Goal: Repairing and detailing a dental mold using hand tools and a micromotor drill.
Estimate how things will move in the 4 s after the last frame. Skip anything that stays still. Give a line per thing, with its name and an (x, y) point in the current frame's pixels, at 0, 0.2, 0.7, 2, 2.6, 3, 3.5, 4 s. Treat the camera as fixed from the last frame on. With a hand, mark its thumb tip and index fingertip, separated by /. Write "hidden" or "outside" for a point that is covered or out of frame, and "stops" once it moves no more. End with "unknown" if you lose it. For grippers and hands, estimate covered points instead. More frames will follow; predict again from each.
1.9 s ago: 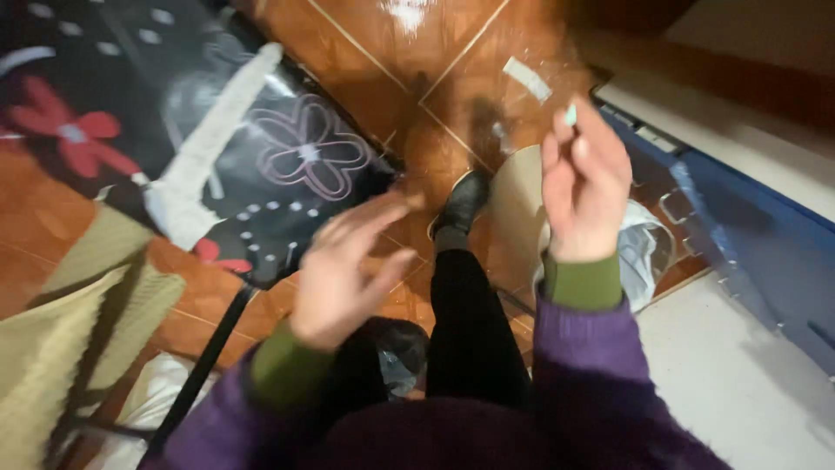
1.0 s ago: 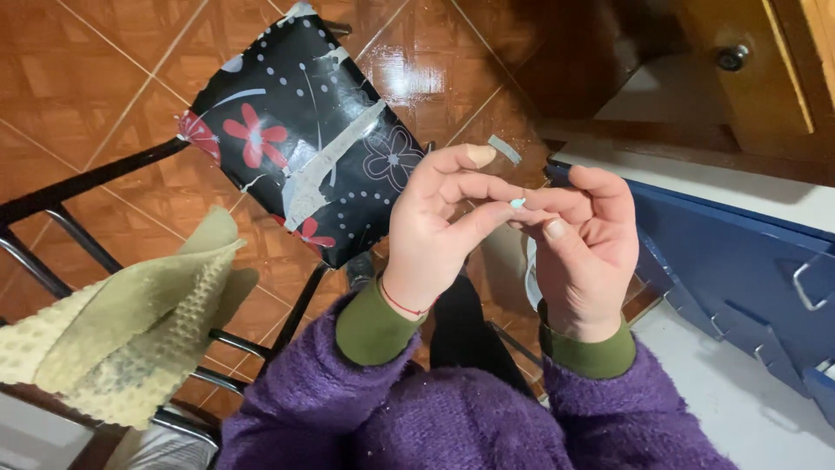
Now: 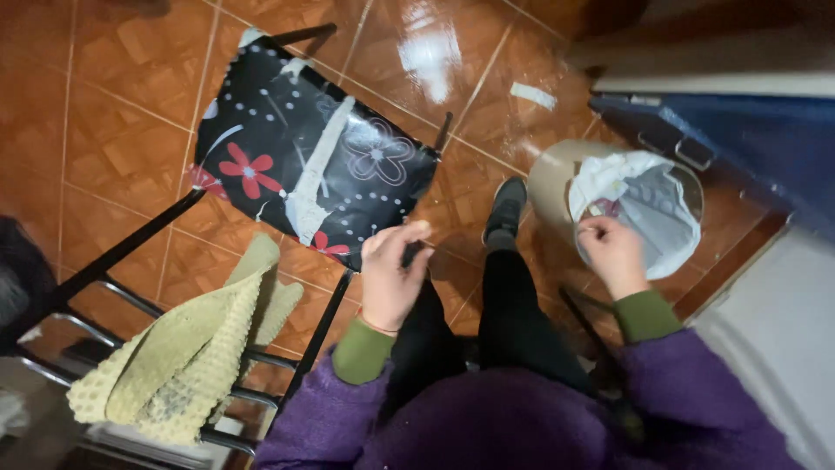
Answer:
white paper strip: (532, 94) (532, 94) (532, 94) hidden (576, 217) hidden hidden hidden
left hand: (428, 251)/(422, 227) (435, 246)/(429, 223) (451, 235)/(446, 218) (421, 226)/(402, 198) (414, 220)/(392, 195) (396, 227)/(373, 201) (407, 228)/(388, 198) (423, 238)/(413, 238)
right hand: (580, 234)/(579, 227) (639, 229)/(640, 230) (605, 230)/(608, 234) (547, 120)/(552, 123) (576, 186)/(579, 180) (609, 218)/(607, 225) (635, 243)/(645, 230) (587, 279)/(596, 280)

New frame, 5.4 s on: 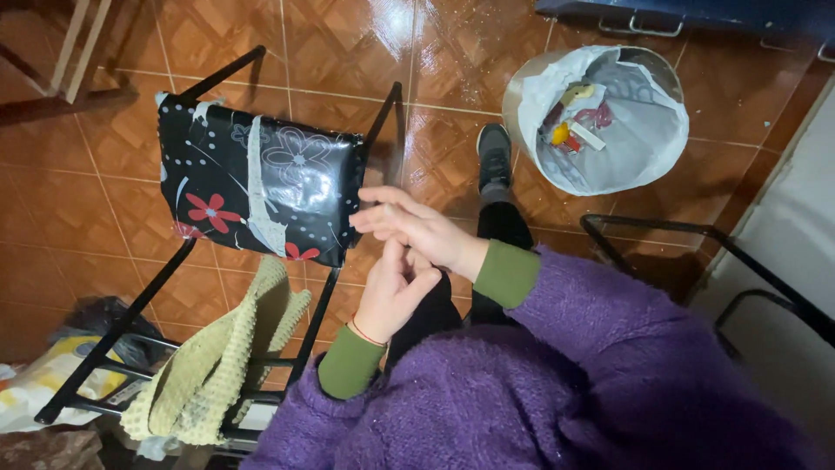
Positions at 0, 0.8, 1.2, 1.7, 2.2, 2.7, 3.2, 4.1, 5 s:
beige waste bin with white liner: (598, 119) (598, 119) (598, 119) (598, 119) (609, 77) (640, 128) (628, 155) (621, 113) (532, 94)
left hand: (434, 270)/(417, 241) (392, 256)/(368, 213) (388, 253)/(370, 217) (388, 243)/(353, 206) (367, 243)/(355, 251) (363, 239)/(353, 247) (387, 254)/(375, 251) (384, 247)/(373, 250) (296, 198)/(295, 200)
right hand: (390, 204)/(362, 197) (370, 206)/(369, 231) (370, 203)/(369, 227) (373, 195)/(376, 204) (555, 117)/(586, 92) (600, 183)/(606, 188) (573, 206)/(574, 207) (551, 132)/(555, 132) (507, 119)/(525, 70)

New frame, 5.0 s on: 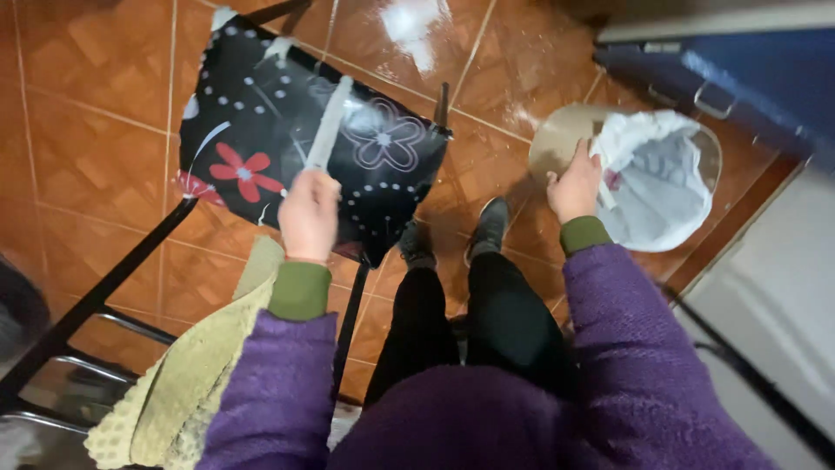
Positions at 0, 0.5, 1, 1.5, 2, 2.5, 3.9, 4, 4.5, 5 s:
beige waste bin with white liner: (633, 175) (565, 150) stops
mint-green plaster tooth fragment: hidden hidden hidden hidden hidden (268, 19) outside outside outside hidden
small pink scrap: hidden hidden hidden hidden hidden (296, 12) outside outside hidden hidden
left hand: (331, 183)/(327, 183) (284, 143)/(244, 132) (290, 181)/(265, 185) (287, 188)/(273, 197) (294, 205)/(272, 213) (307, 201)/(283, 215) (294, 127)/(269, 109) (292, 127)/(266, 108) (258, 139)/(243, 128) (234, 176)/(232, 159)
right hand: (549, 173)/(585, 136) (415, 9)/outside outside outside outside (304, 13)/(286, 8) outside outside outside (430, 49)/(438, 36)

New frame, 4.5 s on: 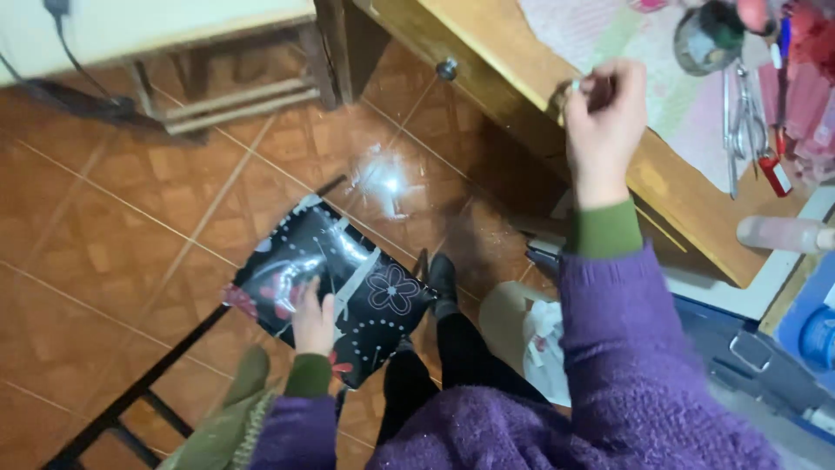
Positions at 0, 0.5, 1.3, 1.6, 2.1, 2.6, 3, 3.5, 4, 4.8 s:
black floral chair: (333, 290) (333, 290) (396, 278) (383, 274) (392, 249) (482, 288) hidden hidden hidden hidden
mint-green plaster tooth fragment: (575, 86) hidden hidden hidden hidden hidden hidden hidden outside hidden
black, yellow and red glue box: hidden hidden hidden hidden hidden hidden hidden outside outside (556, 100)
left hand: (331, 296)/(315, 279) (318, 349)/(315, 325) (200, 409)/(189, 396) (160, 449)/(168, 444) (181, 430)/(169, 436) (470, 209)/(422, 185) outside outside outside (568, 66)/(600, 31)
right hand: (576, 89)/(599, 80) (568, 295)/(576, 286) (655, 454)/(649, 464) (718, 420)/(716, 425) (761, 339)/(770, 306) (737, 237)/(746, 209) (745, 212)/(748, 186) outside outside (582, 68)/(613, 39)

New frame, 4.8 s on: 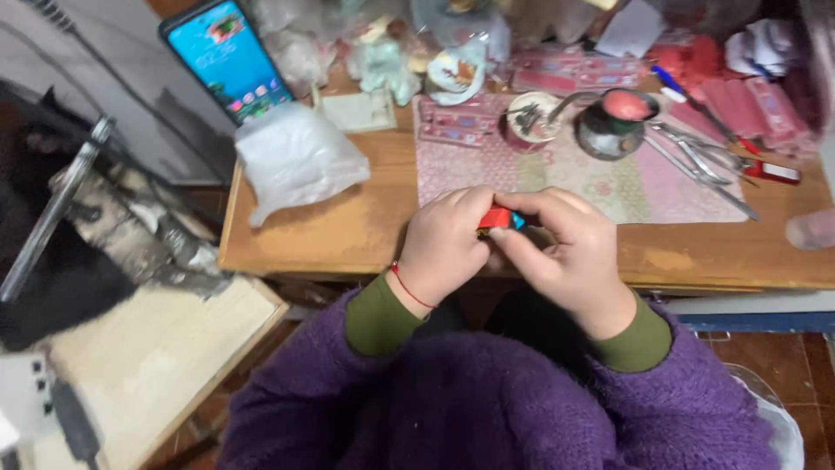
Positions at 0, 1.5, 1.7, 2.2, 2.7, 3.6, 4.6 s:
black, yellow and red glue box: (501, 221) (495, 232) (507, 218) (497, 221) (514, 227) (507, 90) (521, 110)
small glue tube with white cap: hidden hidden hidden hidden hidden (695, 198) (607, 195)
left hand: (490, 228)/(494, 198) (502, 251)/(493, 229) (518, 235)/(533, 200) (533, 243)/(555, 189) (541, 257)/(555, 185) (533, 116)/(525, 77) (437, 267)/(443, 246)
right hand: (502, 232)/(507, 203) (521, 258)/(515, 232) (519, 237)/(513, 232) (523, 230)/(501, 223) (530, 249)/(526, 218) (710, 194)/(722, 170) (588, 207)/(606, 181)

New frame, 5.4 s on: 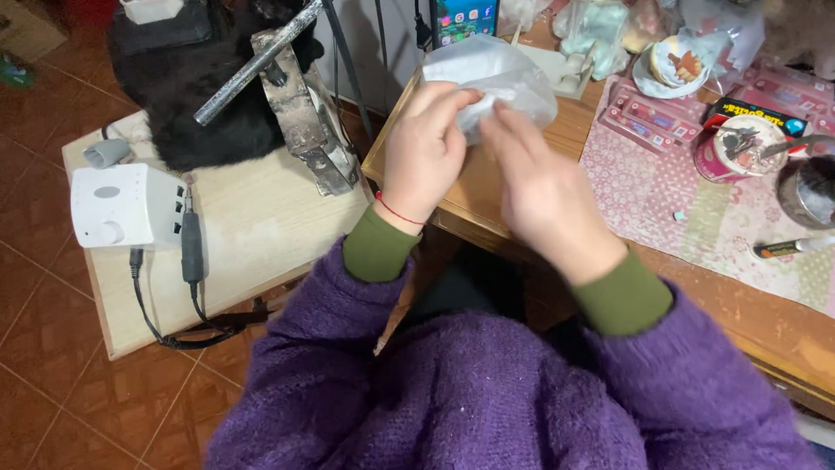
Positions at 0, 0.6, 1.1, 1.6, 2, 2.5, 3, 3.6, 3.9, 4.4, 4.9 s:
small glue tube with white cap: (793, 247) (793, 247) (793, 247) (793, 247) (793, 247) (793, 247) (793, 247) (793, 247) (793, 247) (784, 272) (668, 266)
translucent white plastic bag: (489, 81) (479, 89) (482, 91) (497, 109) (495, 132) stops
mint-green dental mold: hidden (496, 120) (487, 122) (522, 167) (587, 221) (636, 243) (644, 242) (599, 226) (606, 235) (627, 248) hidden
red wax partial denture: hidden hidden hidden (531, 152) (598, 211) (662, 242) (669, 237) (703, 205) (680, 192) (662, 191) (662, 191)
left hand: (449, 123)/(471, 95) (467, 133)/(472, 128) (457, 127)/(469, 113) (468, 151)/(493, 119) (593, 243)/(596, 165) (638, 261)/(667, 193) (642, 267)/(666, 206) (612, 244)/(622, 203) (614, 236)/(622, 210) (629, 239)/(632, 217) (689, 263)/(736, 231)
right hand: (513, 170)/(491, 129) (497, 150)/(522, 131) (506, 134)/(501, 118) (552, 202)/(544, 175) (619, 261)/(615, 238) (658, 245)/(675, 228) (661, 237)/(681, 226) (689, 208)/(707, 201) (675, 204)/(704, 184) (792, 283)/(826, 281) (690, 276)/(665, 267)

